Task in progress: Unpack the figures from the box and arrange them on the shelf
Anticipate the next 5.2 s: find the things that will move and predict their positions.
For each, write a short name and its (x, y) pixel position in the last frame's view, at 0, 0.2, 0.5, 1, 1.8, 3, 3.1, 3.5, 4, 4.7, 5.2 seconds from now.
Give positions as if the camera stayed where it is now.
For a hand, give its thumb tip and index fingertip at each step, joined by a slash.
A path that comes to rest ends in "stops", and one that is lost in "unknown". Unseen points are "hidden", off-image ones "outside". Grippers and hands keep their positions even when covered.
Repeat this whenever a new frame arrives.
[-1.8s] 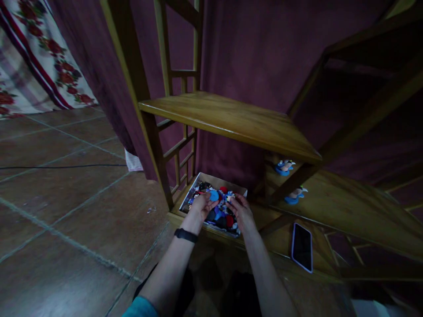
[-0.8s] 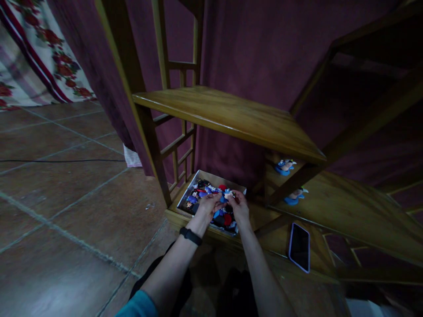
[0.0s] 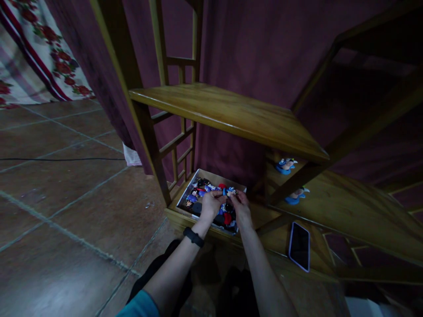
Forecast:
small white and blue figurine: (231, 191) (230, 192) (230, 193) (228, 193) (229, 194) (234, 248) (234, 247) (237, 251) (239, 256) (235, 255) (235, 250)
round blue figurine base: (225, 192) (224, 193) (223, 195) (222, 198) (223, 198) (224, 249) (225, 247) (228, 250) (227, 251) stops
left hand: (228, 198)/(227, 195) (229, 197)/(227, 195) (227, 196)/(225, 195) (225, 197)/(223, 195) (224, 197)/(222, 196) (228, 255)/(226, 242) (229, 256)/(228, 241) (228, 261)/(232, 240) (224, 264)/(234, 244) (229, 265)/(232, 249) unknown
right hand: (232, 194)/(233, 190) (232, 195)/(233, 190) (231, 195)/(233, 191) (230, 196)/(231, 191) (230, 195)/(231, 192) (232, 256)/(232, 243) (232, 257)/(233, 244) (236, 261)/(235, 246) (236, 266)/(236, 250) (234, 266)/(233, 251) (236, 259)/(235, 244)

